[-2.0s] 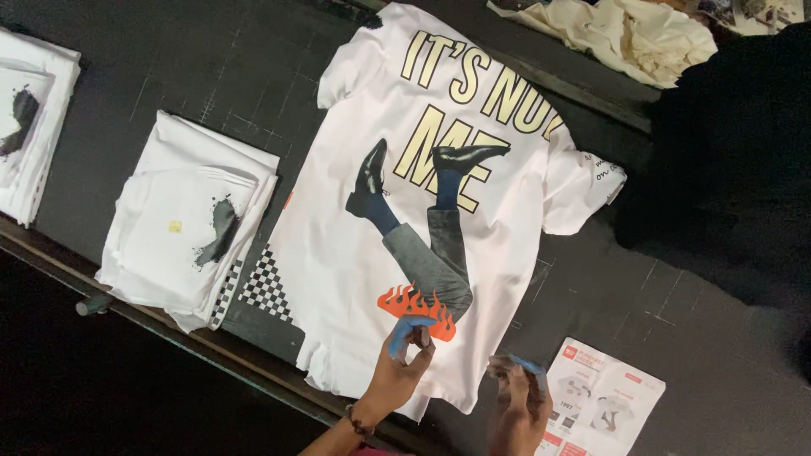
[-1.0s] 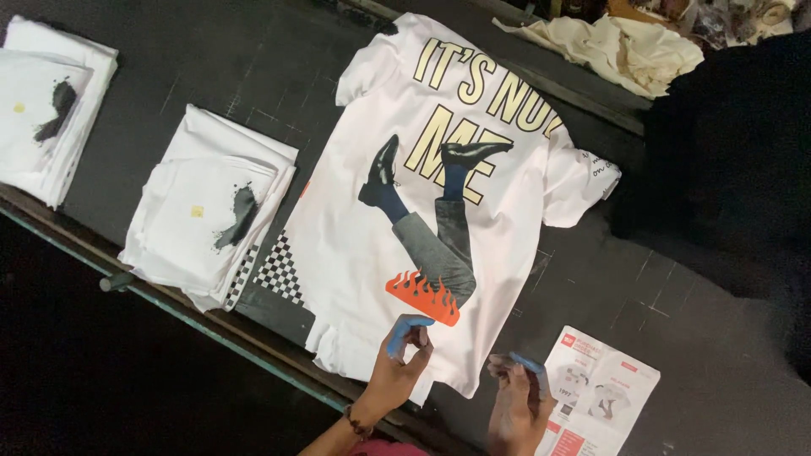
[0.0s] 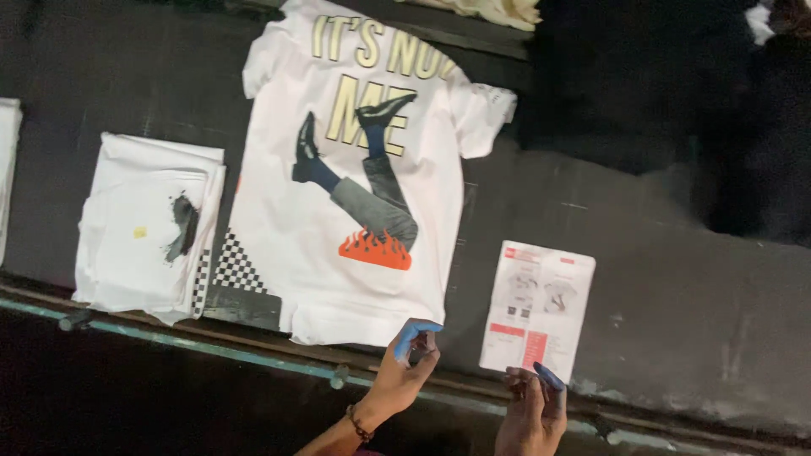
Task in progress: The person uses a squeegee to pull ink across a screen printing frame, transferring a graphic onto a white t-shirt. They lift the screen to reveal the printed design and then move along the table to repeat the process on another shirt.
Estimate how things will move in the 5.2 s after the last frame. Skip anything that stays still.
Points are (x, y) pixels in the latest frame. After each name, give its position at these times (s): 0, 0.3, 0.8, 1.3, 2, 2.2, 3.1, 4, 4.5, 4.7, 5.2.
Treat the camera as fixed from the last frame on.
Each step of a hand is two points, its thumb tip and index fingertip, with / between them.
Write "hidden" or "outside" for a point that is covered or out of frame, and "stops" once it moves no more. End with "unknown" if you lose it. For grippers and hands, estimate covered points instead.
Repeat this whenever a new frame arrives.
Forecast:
left hand: (436, 349)/(435, 345) (520, 398)/(524, 389) outside outside outside outside outside outside outside outside outside
right hand: (535, 381)/(536, 368) (640, 454)/(632, 434) outside outside outside outside outside outside outside outside outside

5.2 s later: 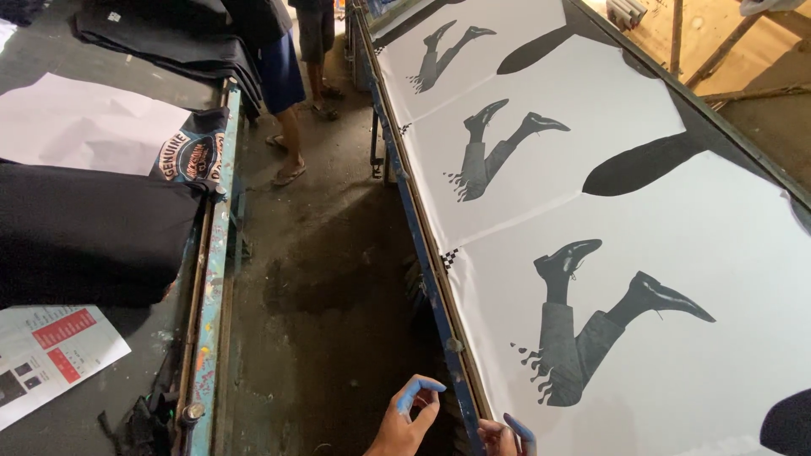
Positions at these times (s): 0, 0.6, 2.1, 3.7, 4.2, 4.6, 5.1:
left hand: (437, 398)/(444, 392) (436, 400)/(443, 395) (432, 402)/(441, 398) (433, 401)/(441, 400) (433, 403)/(441, 401) (431, 407)/(439, 402) (431, 413)/(439, 407)

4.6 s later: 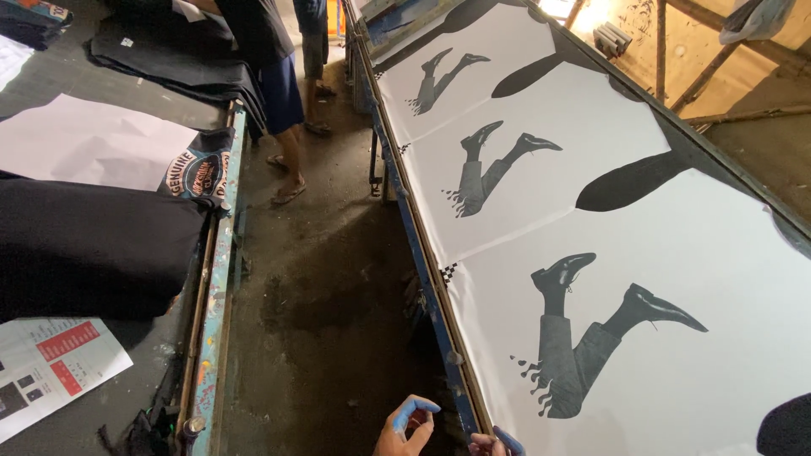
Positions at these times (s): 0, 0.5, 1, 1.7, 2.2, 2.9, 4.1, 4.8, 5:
left hand: (432, 418)/(440, 414) (432, 425)/(440, 419) (430, 431)/(437, 422) (424, 386)/(473, 373) (445, 419)/(483, 385) (367, 365)/(388, 375) (441, 312)/(455, 319) (449, 309)/(461, 319) (452, 319)/(463, 329)

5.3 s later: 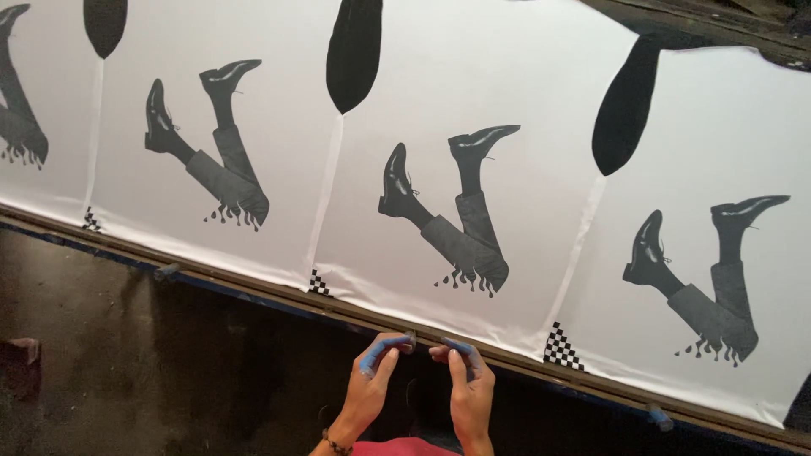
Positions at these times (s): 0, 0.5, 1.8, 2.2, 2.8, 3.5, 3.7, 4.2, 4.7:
left hand: (396, 348)/(411, 341) (393, 345)/(408, 337) (360, 329)/(373, 320) (359, 327)/(374, 319) (365, 331)/(378, 325) (367, 332)/(381, 325) (369, 330)/(383, 324) (307, 328)/(355, 287) (363, 328)/(405, 297)

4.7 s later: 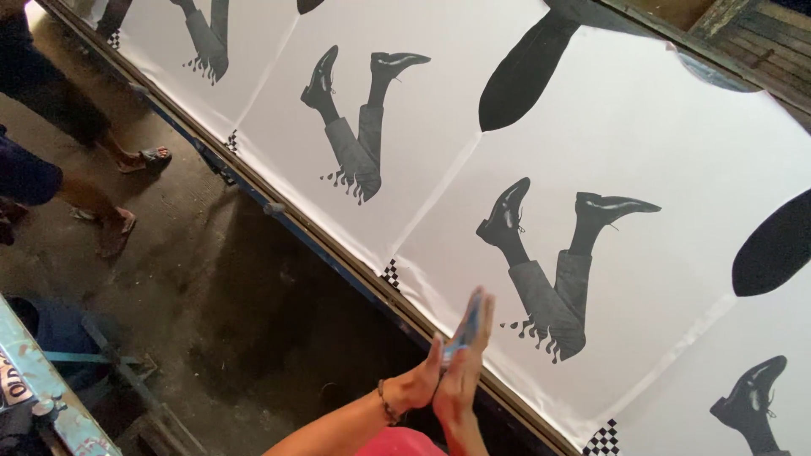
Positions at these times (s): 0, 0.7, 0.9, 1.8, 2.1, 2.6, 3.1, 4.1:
left hand: (434, 335)/(477, 324) (479, 336)/(503, 293) (480, 308)/(485, 266) (443, 286)/(487, 269) (459, 335)/(496, 300) (461, 328)/(470, 276) (466, 297)/(464, 260) (408, 285)/(463, 278)
right hand: (466, 349)/(479, 297) (507, 308)/(506, 261) (490, 330)/(476, 288) (456, 303)/(454, 254) (497, 265)/(510, 226) (473, 307)/(488, 261) (450, 324)/(467, 284) (449, 351)/(465, 297)

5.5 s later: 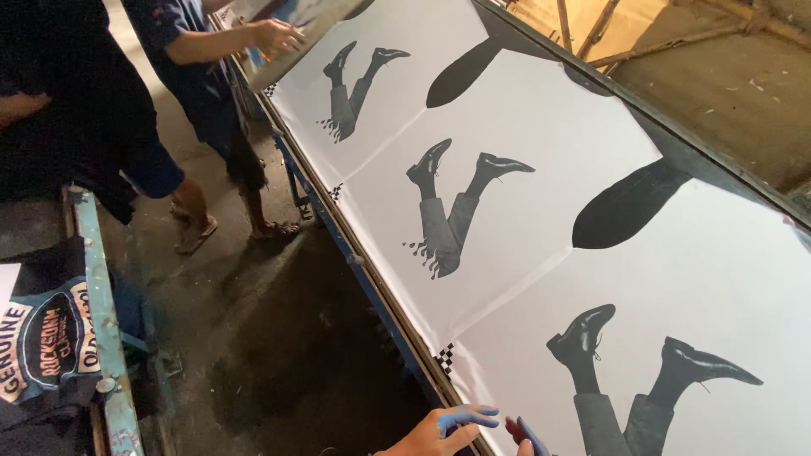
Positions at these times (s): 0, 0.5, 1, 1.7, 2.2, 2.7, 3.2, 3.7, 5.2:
left hand: (477, 419)/(497, 425) (484, 433)/(502, 439) (497, 455)/outside outside outside outside outside outside outside

